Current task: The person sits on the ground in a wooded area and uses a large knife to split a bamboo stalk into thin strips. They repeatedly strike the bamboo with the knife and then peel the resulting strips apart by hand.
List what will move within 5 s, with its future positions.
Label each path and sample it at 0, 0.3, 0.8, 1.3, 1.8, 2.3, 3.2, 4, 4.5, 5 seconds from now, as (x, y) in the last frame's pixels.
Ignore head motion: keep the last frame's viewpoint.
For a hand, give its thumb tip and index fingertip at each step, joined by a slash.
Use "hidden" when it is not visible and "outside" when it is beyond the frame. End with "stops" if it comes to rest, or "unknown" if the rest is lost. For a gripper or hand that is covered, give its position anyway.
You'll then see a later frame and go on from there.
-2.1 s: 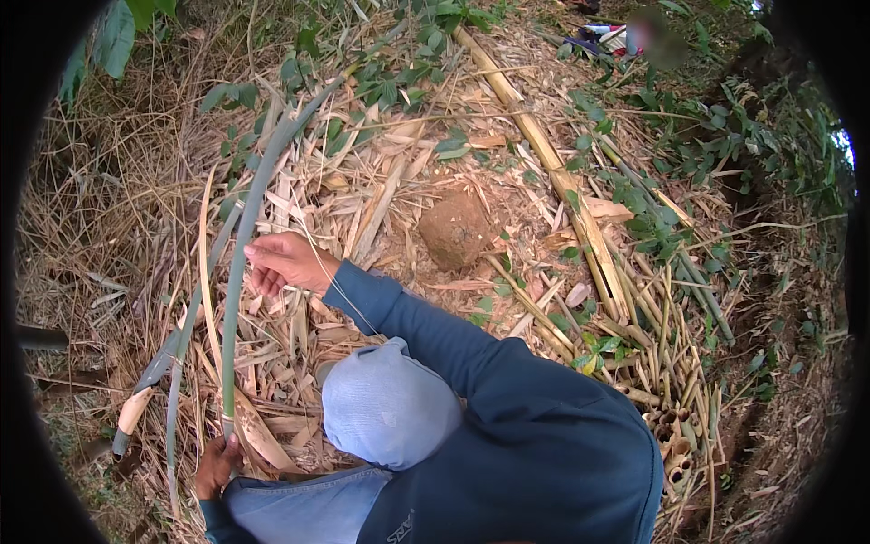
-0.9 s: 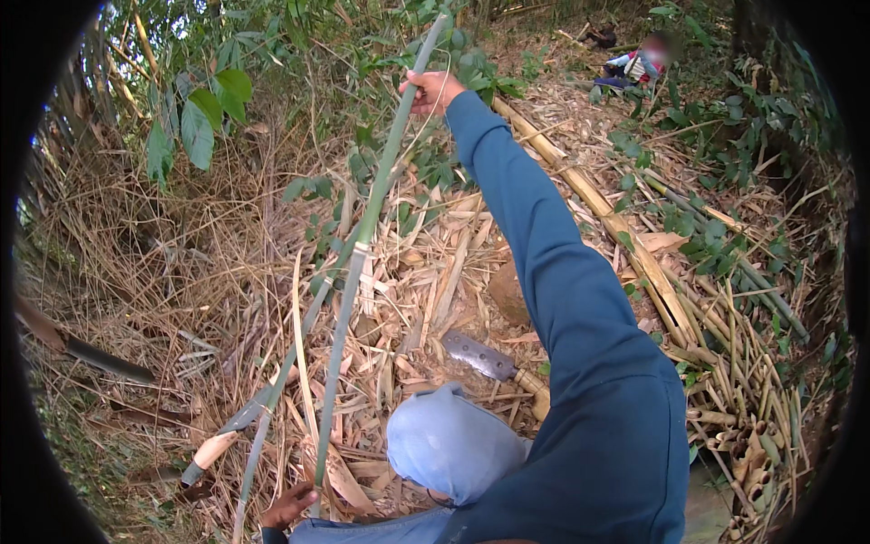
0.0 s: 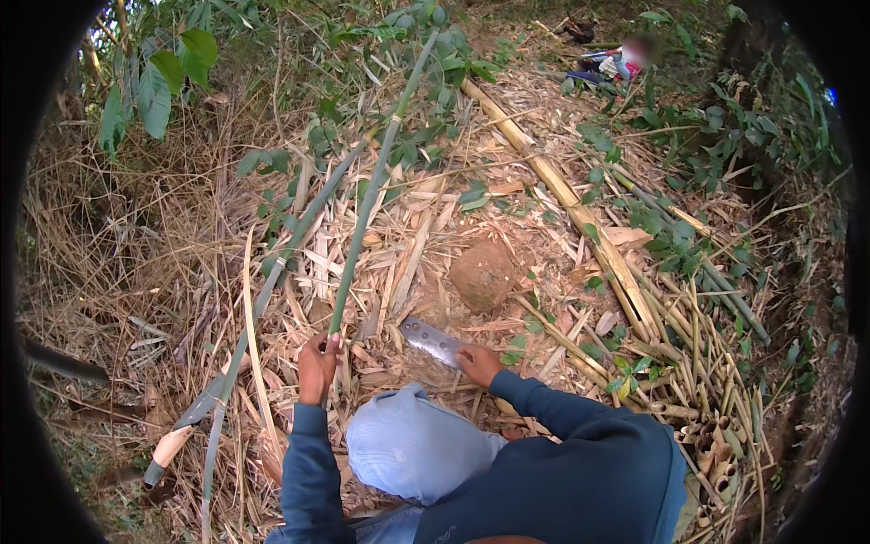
long split bamboo strip, green outside and pale inside: (351, 261) (313, 347) (314, 360) (320, 342) (321, 331) (328, 352) (330, 351) (326, 334) stops
large knife with wooden handle: (449, 351) (442, 347) (453, 359) (456, 356) (452, 356) (442, 378) (347, 378) (347, 388) (348, 390) (431, 350)
left hand: (337, 339)/(333, 341) (313, 402)/(298, 396) (311, 442)/(301, 439) (308, 432)/(303, 431) (311, 408)/(309, 410) (328, 417)/(330, 419) (325, 404)/(330, 413) stops
right hand: (457, 355)/(458, 353) (459, 347)/(460, 340) (483, 376)/(492, 356) (475, 378)/(485, 357) (472, 377)/(479, 357) (465, 388)/(476, 383) (384, 388)/(384, 372) (382, 398)/(383, 383) (382, 405)/(386, 392) (455, 373)/(468, 365)

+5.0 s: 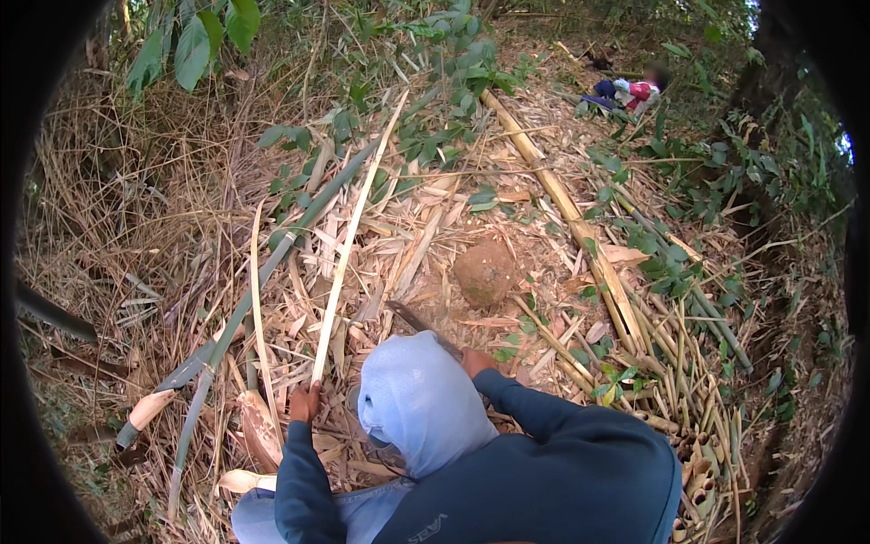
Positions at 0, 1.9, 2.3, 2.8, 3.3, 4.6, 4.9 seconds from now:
large knife with wooden handle: (432, 335) (498, 375) (498, 375) (498, 375) hidden (457, 347) (457, 349)
left hand: (316, 382)/(322, 394) (315, 376)/(319, 385) (319, 375)/(323, 383) (319, 378)/(322, 388) (313, 375)/(317, 386) (313, 389)/(310, 391) (317, 402)/(307, 406)
right hand: (450, 363)/(462, 357) (496, 284)/(501, 266) (461, 382)/(456, 372) (555, 231)/(520, 223) (457, 369)/(457, 359) (465, 369)/(477, 344) (470, 372)/(483, 351)

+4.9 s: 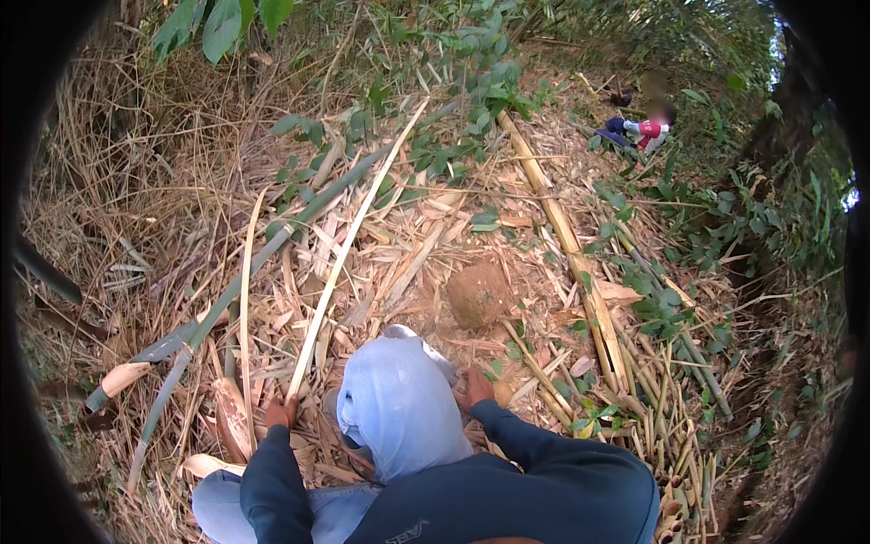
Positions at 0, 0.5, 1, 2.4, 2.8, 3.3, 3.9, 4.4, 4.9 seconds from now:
long split bamboo strip, green outside and pale inside: (315, 324) (317, 309) (320, 312) (300, 362) (297, 380) (297, 386) (296, 387) (300, 387) (296, 395)
large knife with wooden handle: (442, 367) (437, 367) (439, 369) (437, 359) (344, 371) (339, 359) (343, 356) (347, 317) (354, 307)
left hand: (294, 400)/(282, 402) (301, 371)/(295, 376) (309, 372)/(301, 378) (288, 415)/(285, 420) (292, 406)/(295, 419) (291, 413)/(296, 428) (288, 416)/(294, 433) (291, 420)/(296, 434) (284, 435)/(290, 450)
right hand: (451, 392)/(467, 372) (448, 391)/(463, 376) (451, 392)/(465, 378) (454, 375)/(469, 366) (386, 394)/(390, 380) (379, 362)/(383, 350) (385, 351)/(386, 339) (379, 333)/(383, 324) (386, 319)/(390, 312)

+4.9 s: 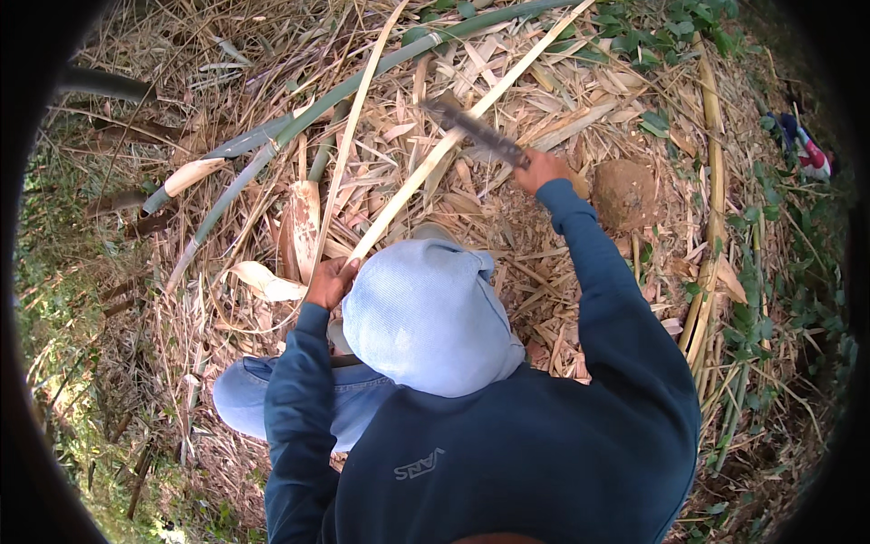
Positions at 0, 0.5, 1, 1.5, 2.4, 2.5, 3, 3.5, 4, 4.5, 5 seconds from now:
long split bamboo strip, green outside and pale inside: (383, 218) (401, 206) (413, 189) (402, 205) (384, 214) (386, 217) (416, 179) (382, 208) stops
large knife with wooden handle: (496, 143) (495, 138) (477, 153) (514, 108) (470, 148) (472, 156) (483, 159) (465, 145) (498, 115) (533, 154) (545, 175)
left hand: (353, 259)/(354, 276) (375, 243)/(369, 240) (388, 222)/(385, 234) (358, 256)/(355, 274) (334, 274)/(331, 296) (340, 274)/(332, 283) (399, 207)/(389, 201) (356, 245)/(350, 254) (352, 253)/(346, 266) stops
right hand: (520, 170)/(527, 164) (511, 173)/(520, 167) (508, 180)/(517, 169) (526, 153)/(534, 145) (493, 184)/(499, 172) (491, 196)/(499, 188) (499, 205)/(506, 199) (502, 174)/(504, 161) (512, 160)/(518, 153) (514, 183)/(526, 194) (526, 117)/(537, 129)

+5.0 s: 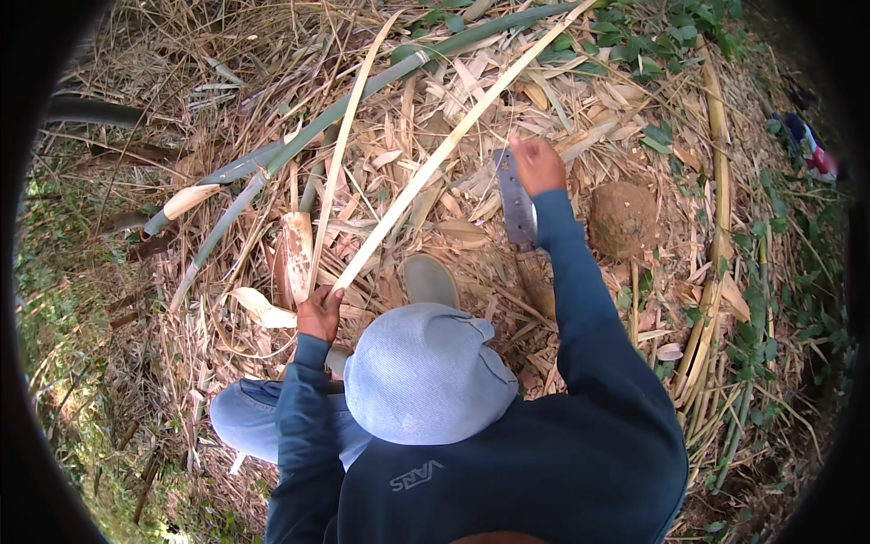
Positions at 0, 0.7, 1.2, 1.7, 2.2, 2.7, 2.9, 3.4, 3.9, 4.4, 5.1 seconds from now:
long split bamboo strip, green outside and pale inside: (372, 241) (376, 236) (377, 230) (382, 242) (381, 228) (377, 256) (380, 253) (399, 206) (414, 208) (422, 216) (326, 191)
left hand: (340, 290)/(334, 293) (338, 294)/(333, 298) (338, 296)/(326, 310) (328, 311)/(322, 318) (347, 296)/(340, 293) (336, 327)/(331, 329) (338, 330)/(333, 331) (403, 226)/(383, 202) (407, 229)/(402, 229) (400, 240)/(399, 234) (316, 226)/(312, 217)
right hand: (514, 141)/(526, 152) (735, 143)/(729, 149) (491, 164)/(496, 159) (446, 152)/(436, 163) (374, 239)/(370, 248) (495, 120)/(495, 129) (489, 112)/(491, 117) (454, 142)/(452, 148) (442, 182)/(444, 192) (440, 199)/(449, 213) (511, 123)/(528, 113)

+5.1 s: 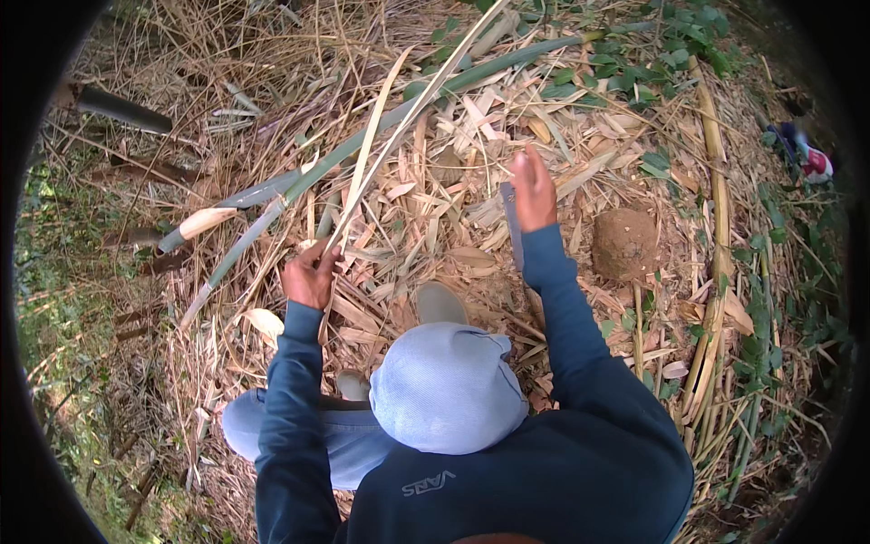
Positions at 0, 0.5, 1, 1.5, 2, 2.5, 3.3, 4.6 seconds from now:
long split bamboo strip, green outside and pale inside: (345, 218) (378, 228) (375, 224) (409, 230) (370, 203) (425, 167) (473, 190) outside
left hand: (335, 250)/(331, 242) (354, 269)/(354, 262) (351, 278)/(354, 274) (367, 299)/(368, 294) (338, 286)/(340, 285) (405, 200)/(398, 186) (333, 291)/(328, 275) unknown
right hand: (518, 157)/(534, 147) (486, 132)/(483, 166) (773, 209)/(755, 186) (589, 66)/(568, 78) (759, 140)/(746, 138) (389, 288)/(383, 283) (517, 138)/(497, 152) (98, 416)/(101, 397)

